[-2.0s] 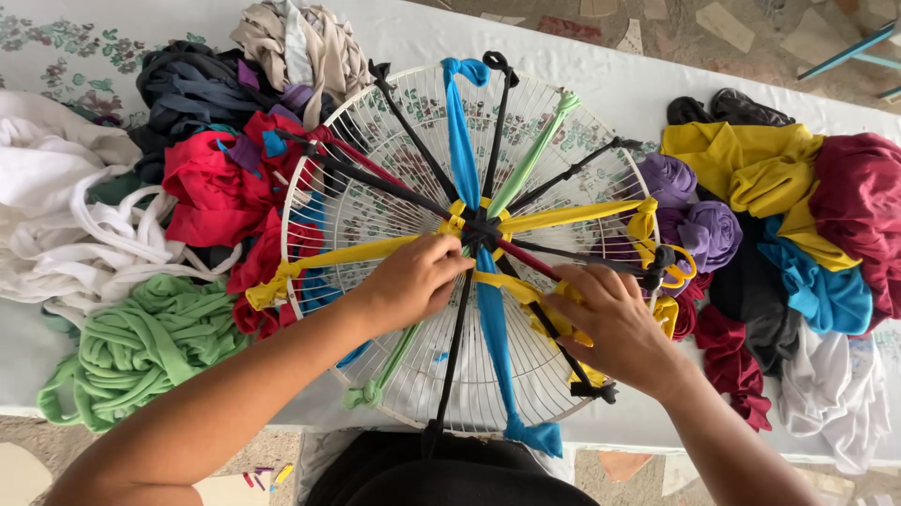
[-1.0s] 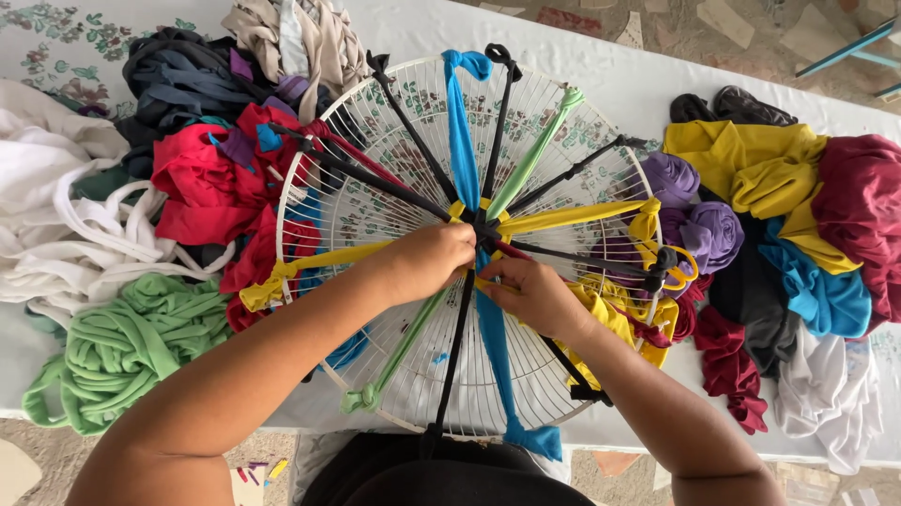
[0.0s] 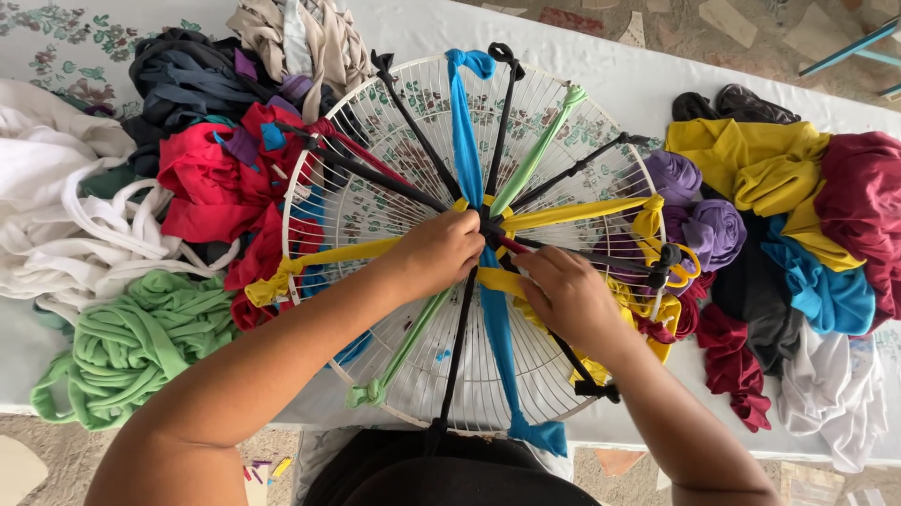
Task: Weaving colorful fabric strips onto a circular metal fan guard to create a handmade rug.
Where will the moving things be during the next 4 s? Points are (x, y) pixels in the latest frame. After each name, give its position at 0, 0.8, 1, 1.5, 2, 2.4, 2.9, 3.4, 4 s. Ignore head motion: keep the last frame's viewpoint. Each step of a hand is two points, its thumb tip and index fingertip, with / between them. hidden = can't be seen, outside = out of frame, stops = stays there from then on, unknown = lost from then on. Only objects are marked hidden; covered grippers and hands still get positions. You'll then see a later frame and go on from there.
round white wire fan guard strung with fabric spokes: (477, 240) (476, 238) (476, 238) (476, 237) (507, 227) (483, 224) (483, 218) (497, 220) (501, 220)
bunched yellow fabric weaving strip: (594, 306) (583, 279) (570, 255) (536, 354) (528, 345) (511, 322) (555, 292) (557, 277) (587, 265)
left hand: (477, 258)/(467, 256) (521, 280)/(521, 269) (555, 306)/(559, 247) (516, 342)/(538, 323) (518, 327)/(530, 322) (511, 302)/(522, 287) (483, 337)/(507, 302) (467, 273)/(468, 277) (481, 235)/(487, 250)
right hand: (523, 285)/(518, 260) (590, 286)/(598, 258) (573, 268)/(577, 238) (526, 278)/(520, 277) (544, 257)/(546, 274) (518, 332)/(478, 285) (541, 306)/(539, 272) (539, 293)/(548, 258) (516, 256)/(523, 261)

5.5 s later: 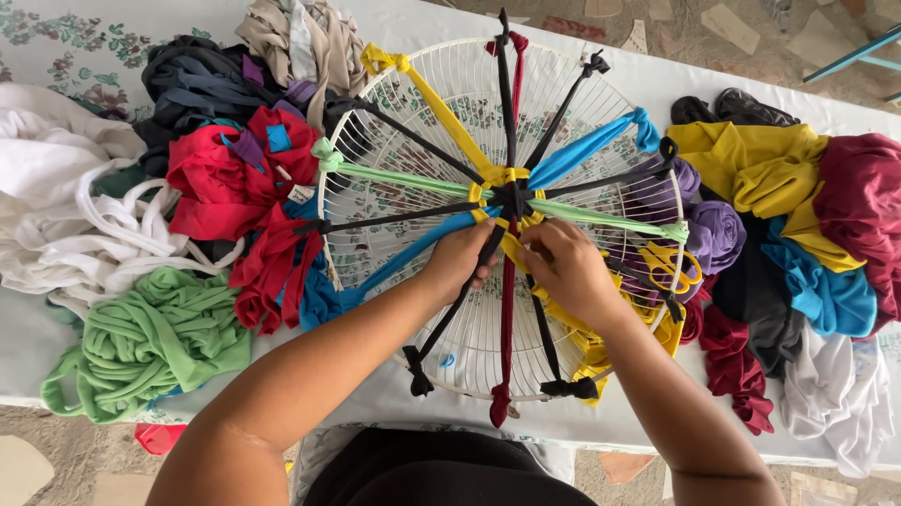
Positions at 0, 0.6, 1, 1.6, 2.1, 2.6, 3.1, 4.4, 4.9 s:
round white wire fan guard strung with fabric spokes: (507, 215) (503, 221) (505, 230) (502, 229) (511, 229) (507, 231) (505, 234) (505, 249) (504, 249)
bunched yellow fabric weaving strip: (563, 292) (583, 287) (585, 313) (535, 364) (516, 346) (531, 339) (579, 325) (614, 303) (615, 301)
left hand: (491, 221)/(494, 244) (482, 232)/(473, 254) (494, 285)/(478, 260) (525, 342)/(533, 322) (492, 333)/(503, 311) (539, 330)/(548, 312) (494, 362)/(516, 322) (488, 275)/(493, 265) (494, 273)/(493, 265)
right hand: (527, 249)/(529, 240) (581, 278)/(572, 262) (578, 317)/(579, 292) (566, 285)/(528, 276) (527, 323)/(511, 282) (521, 356)/(498, 290) (579, 320)/(566, 298) (508, 297)/(515, 290) (513, 286)/(518, 288)

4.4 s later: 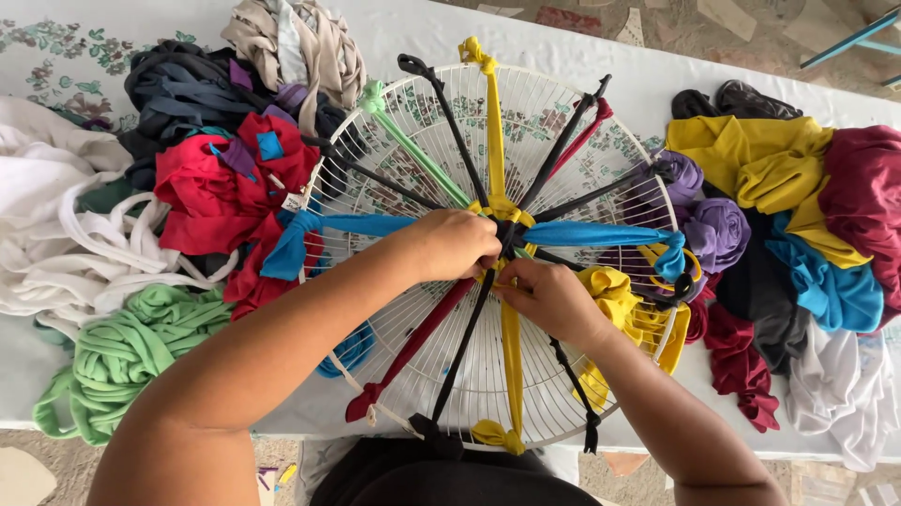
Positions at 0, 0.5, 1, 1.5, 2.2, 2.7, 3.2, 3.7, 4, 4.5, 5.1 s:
bunched yellow fabric weaving strip: (605, 295) (606, 293) (613, 283) (587, 295) (601, 288) (592, 291) (590, 287) (584, 287) (589, 260) (577, 295) (538, 333)
left hand: (478, 270)/(483, 260) (485, 268)/(483, 261) (488, 255)/(484, 248) (475, 290)/(487, 275) (539, 267)/(538, 251) (547, 256)/(542, 255) (567, 243)/(562, 253) (573, 257)/(570, 258) (578, 231)/(581, 237) (583, 314)/(596, 264) (528, 312)/(537, 307)
right hand: (499, 293)/(506, 285) (503, 282)/(508, 283) (509, 267)/(525, 274) (592, 323)/(564, 279) (616, 243)/(606, 233) (587, 322)/(589, 245) (630, 280)/(614, 268) (615, 289)/(606, 262) (636, 256)/(625, 221) (610, 283)/(594, 266) (548, 335)/(521, 283)

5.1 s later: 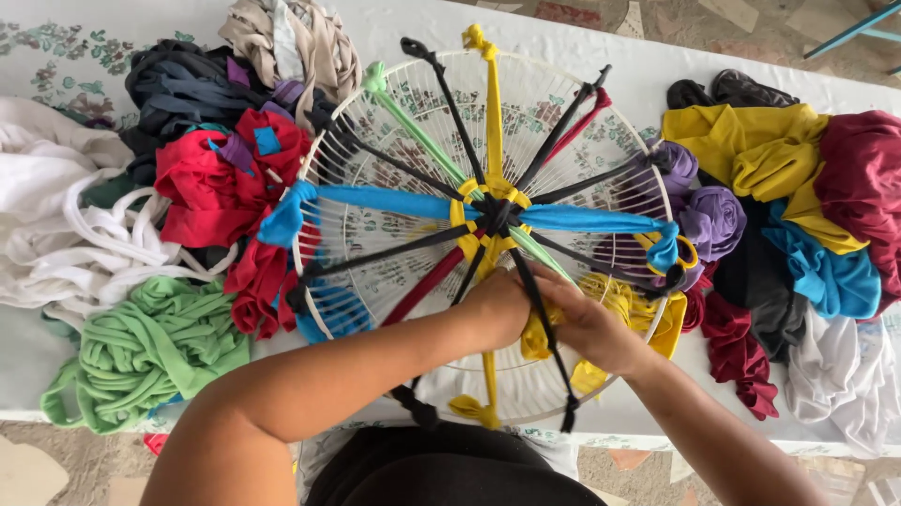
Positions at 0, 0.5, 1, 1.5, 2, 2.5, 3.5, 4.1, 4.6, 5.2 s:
bunched yellow fabric weaving strip: (538, 333) (522, 335) (574, 302) (537, 321) (523, 342) (522, 346) (570, 317) (542, 356) (520, 348) (527, 334)
left hand: (528, 312)/(538, 307) (532, 324)/(535, 282) (472, 357)/(497, 332) (475, 279)/(487, 281) (468, 274)/(478, 277) (478, 280)/(488, 276) (544, 342)/(535, 256) (523, 360)/(534, 338) (496, 343)/(506, 327) (528, 369)/(529, 312)
right hand: (548, 334)/(520, 282) (552, 337)/(521, 282) (587, 286)/(577, 265) (534, 346)/(514, 307) (502, 319)/(500, 299) (504, 332)/(506, 319) (571, 319)/(570, 281) (547, 300)/(528, 295) (529, 296)/(512, 279) (553, 341)/(512, 286)

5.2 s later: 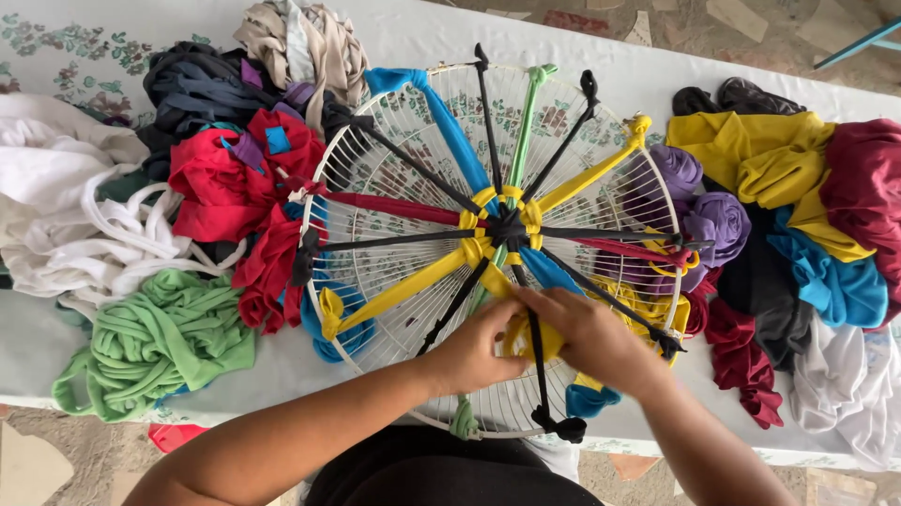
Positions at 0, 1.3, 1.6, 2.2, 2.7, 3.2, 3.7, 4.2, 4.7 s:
round white wire fan guard strung with fabric spokes: (497, 242) (515, 236) (498, 226) (506, 234) (502, 243) (494, 249) (497, 252) (489, 252) (484, 252)
bunched yellow fabric weaving strip: (529, 335) (542, 322) (534, 304) (558, 314) (561, 297) (540, 349) (515, 379) (506, 361) (578, 294)
left hand: (529, 370)/(532, 313) (490, 274)/(485, 279) (516, 240)/(513, 240) (570, 238)/(569, 239) (515, 369)/(510, 351) (542, 367)/(551, 328) (497, 351)/(505, 338) (509, 346)/(506, 293) (479, 333)/(482, 319)
right hand: (555, 343)/(516, 287) (557, 320)/(534, 290) (548, 301)/(514, 275) (570, 315)/(540, 283) (571, 311)/(561, 274) (540, 367)/(541, 290) (549, 321)/(536, 300) (509, 370)/(513, 288) (600, 277)/(587, 275)

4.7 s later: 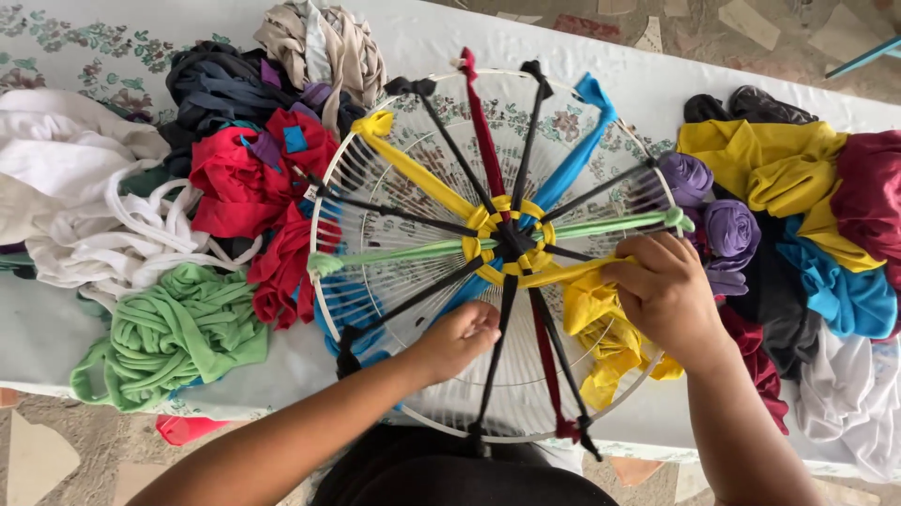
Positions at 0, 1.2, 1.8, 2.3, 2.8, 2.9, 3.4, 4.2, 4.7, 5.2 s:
bunched yellow fabric weaving strip: (597, 295) (556, 335) (559, 346) (582, 329) (553, 362) (542, 358) (544, 337) (550, 299) (543, 308) (570, 340)
left hand: (494, 331)/(497, 317) (484, 283)/(488, 278) (481, 274)/(486, 282) (578, 366)/(574, 284) (536, 359)/(550, 340) (527, 352)/(537, 336) (516, 331)/(522, 287) (466, 289)/(478, 278) (478, 307)/(494, 318) (570, 348)/(573, 271)
right hand: (620, 279)/(607, 276) (539, 311)/(547, 305) (563, 359)/(547, 304) (582, 332)/(577, 303) (546, 294)/(545, 301) (553, 292)/(542, 303) (521, 368)/(508, 316) (589, 312)/(567, 290) (571, 315)/(559, 294) (549, 348)/(556, 325)

